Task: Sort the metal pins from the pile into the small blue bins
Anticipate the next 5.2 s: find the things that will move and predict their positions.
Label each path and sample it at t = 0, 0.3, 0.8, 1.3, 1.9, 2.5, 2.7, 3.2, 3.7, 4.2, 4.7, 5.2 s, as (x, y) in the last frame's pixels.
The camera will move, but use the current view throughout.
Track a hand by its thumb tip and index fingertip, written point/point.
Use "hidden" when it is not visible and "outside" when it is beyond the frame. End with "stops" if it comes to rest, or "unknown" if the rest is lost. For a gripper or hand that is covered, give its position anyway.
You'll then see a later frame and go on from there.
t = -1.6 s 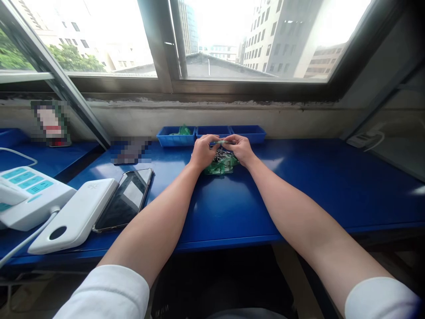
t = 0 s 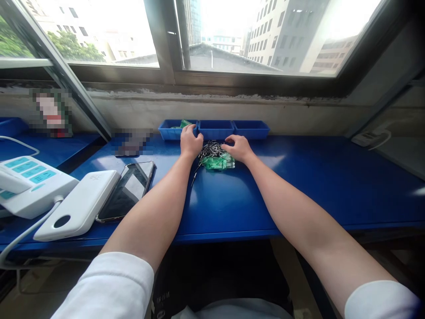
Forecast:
small green plastic bag: (228, 162) (228, 162) (228, 162) (229, 157) (228, 151) (237, 141) (234, 138) (224, 141) (193, 128) (180, 123) (185, 124) (185, 124)
left hand: (200, 135)/(197, 126) (214, 142)/(212, 143) (211, 141)/(206, 141) (214, 143)/(209, 142) (216, 143)/(211, 143) (215, 142)/(211, 142) (218, 141)/(214, 137) (222, 143)/(224, 139) (198, 132)/(192, 126) (191, 127)/(177, 119) (198, 138)/(186, 128) (200, 139)/(190, 126)
right hand: (222, 146)/(224, 143) (220, 147)/(224, 147) (226, 161)/(223, 150) (235, 162)/(220, 152) (234, 159)/(221, 144) (239, 142)/(236, 132) (232, 142)/(235, 127) (223, 141)/(223, 137) (227, 143)/(226, 138) (229, 144)/(225, 141) (226, 147)/(223, 145) (226, 146)/(223, 144)

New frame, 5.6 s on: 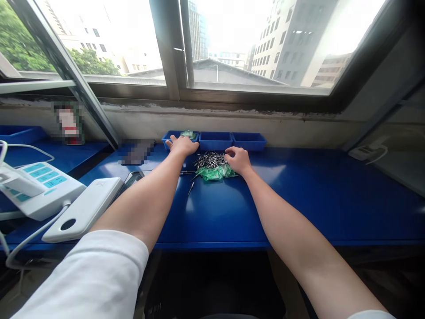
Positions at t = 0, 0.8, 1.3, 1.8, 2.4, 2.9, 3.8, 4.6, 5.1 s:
small green plastic bag: hidden hidden hidden hidden (211, 173) (214, 171) (219, 156) (216, 151) (194, 138)
pile of metal pins: (211, 160) (210, 161) (216, 162) (219, 161) (209, 161) stops
left hand: (198, 145)/(192, 142) (209, 187)/(189, 164) (222, 183)/(210, 157) (217, 148)/(215, 153) (214, 151)/(212, 155) (213, 152)/(212, 158) (212, 149)/(212, 158) (220, 156)/(218, 150) (196, 143)/(192, 139)
right hand: (226, 156)/(224, 153) (214, 161)/(223, 152) (215, 158)/(221, 155) (215, 157)/(220, 154) (219, 170)/(222, 164) (213, 180)/(211, 170) (220, 157)/(227, 155) (219, 155)/(222, 153) (231, 154)/(229, 151)

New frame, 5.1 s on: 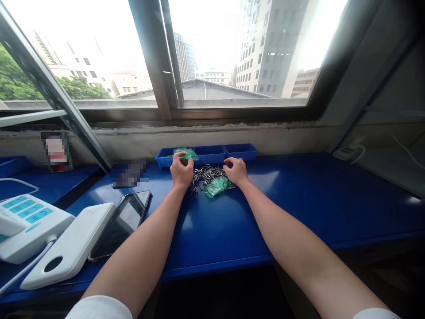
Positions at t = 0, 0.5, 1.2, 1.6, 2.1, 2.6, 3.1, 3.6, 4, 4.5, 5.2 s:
small green plastic bag: (188, 155) (171, 145) (178, 153) (178, 153) (178, 153) (178, 153) (178, 153) (178, 153) (178, 153) hidden hidden
small green plastic bag: (216, 187) (216, 187) (216, 187) (216, 187) (214, 188) (217, 183) (212, 168) (211, 168) (213, 169) (186, 158) (181, 148)
left hand: (190, 160)/(186, 156) (175, 148)/(167, 143) (183, 156)/(172, 153) (200, 172)/(194, 168) (207, 174)/(200, 171) (206, 174)/(200, 170) (209, 168)/(210, 168) (210, 171)/(207, 170) (210, 172)/(212, 169) (190, 162)/(180, 154) (179, 150)/(177, 145)
right hand: (225, 166)/(223, 164) (221, 170)/(219, 167) (219, 170)/(218, 168) (218, 173)/(218, 171) (218, 200)/(213, 183) (216, 191)/(213, 185) (215, 166)/(215, 168) (210, 173)/(213, 175) (214, 169)/(216, 172) (216, 170)/(216, 172) (216, 172)/(214, 174)

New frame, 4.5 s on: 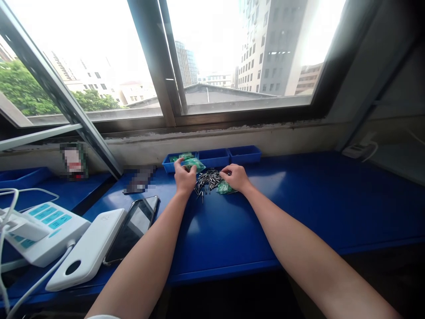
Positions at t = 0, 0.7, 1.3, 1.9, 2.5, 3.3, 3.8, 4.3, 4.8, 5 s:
small green plastic bag: (191, 163) (186, 153) (191, 157) (187, 158) (187, 158) (187, 158) hidden hidden hidden hidden
small green plastic bag: (225, 188) (225, 188) (225, 188) (224, 188) (219, 172) (215, 168) (193, 159) (187, 155) stops
left hand: (195, 166)/(185, 159) (185, 155)/(182, 150) (189, 160)/(189, 155) (205, 172)/(204, 170) (217, 178)/(217, 171) (212, 171)/(212, 162) (195, 164)/(197, 160) (182, 157)/(183, 154) (189, 156)/(186, 158) (191, 157)/(188, 157)
right hand: (221, 173)/(221, 175) (221, 176)/(219, 178) (221, 177)/(222, 177) (229, 190)/(223, 184) (220, 176)/(218, 170) (216, 172)/(219, 168) (221, 174)/(221, 170) (221, 175)/(221, 173) stops

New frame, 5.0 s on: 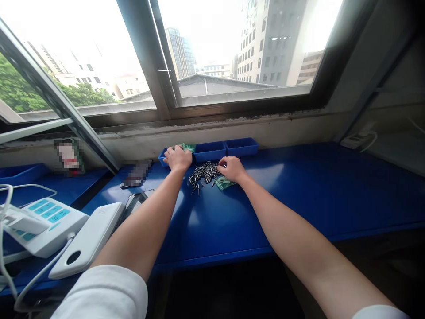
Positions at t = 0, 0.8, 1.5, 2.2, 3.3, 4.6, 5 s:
small green plastic bag: (224, 183) (221, 181) (220, 164) (187, 150) (185, 148) (181, 150) (181, 150)
left hand: (187, 150)/(184, 150) (203, 163)/(199, 165) (211, 164)/(211, 163) (188, 153)/(181, 146) (185, 148)/(177, 141) (210, 167)/(203, 164) (214, 173)/(204, 165)
right hand: (219, 167)/(219, 167) (222, 185)/(221, 177) (219, 159)/(221, 165) (221, 160)/(222, 163) (223, 162)/(225, 163) (211, 160)/(217, 165) (208, 153)/(212, 161)

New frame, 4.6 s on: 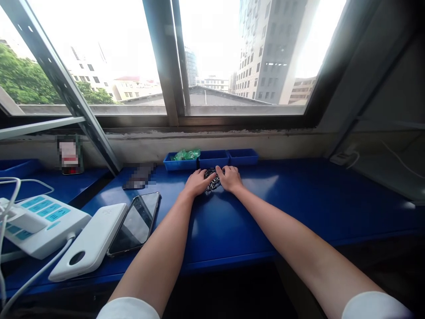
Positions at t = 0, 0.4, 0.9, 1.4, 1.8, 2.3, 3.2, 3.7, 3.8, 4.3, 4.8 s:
left hand: (215, 173)/(207, 170) (218, 180)/(208, 172) (215, 179)/(211, 173) (218, 183)/(213, 174) (214, 174)/(208, 169) (221, 178)/(216, 174) (211, 176)/(214, 175) (211, 173)/(212, 166) (214, 172)/(214, 164) (214, 170)/(217, 171) (202, 170)/(201, 168)
right hand: (217, 167)/(221, 172) (214, 160)/(216, 168) (206, 162)/(209, 171) (207, 165)/(210, 176) (223, 154)/(222, 167) (216, 172)/(216, 175) (221, 177)/(219, 178) (222, 172)/(221, 175) (222, 171)/(220, 173) (219, 171)/(218, 171) (233, 165)/(231, 159)

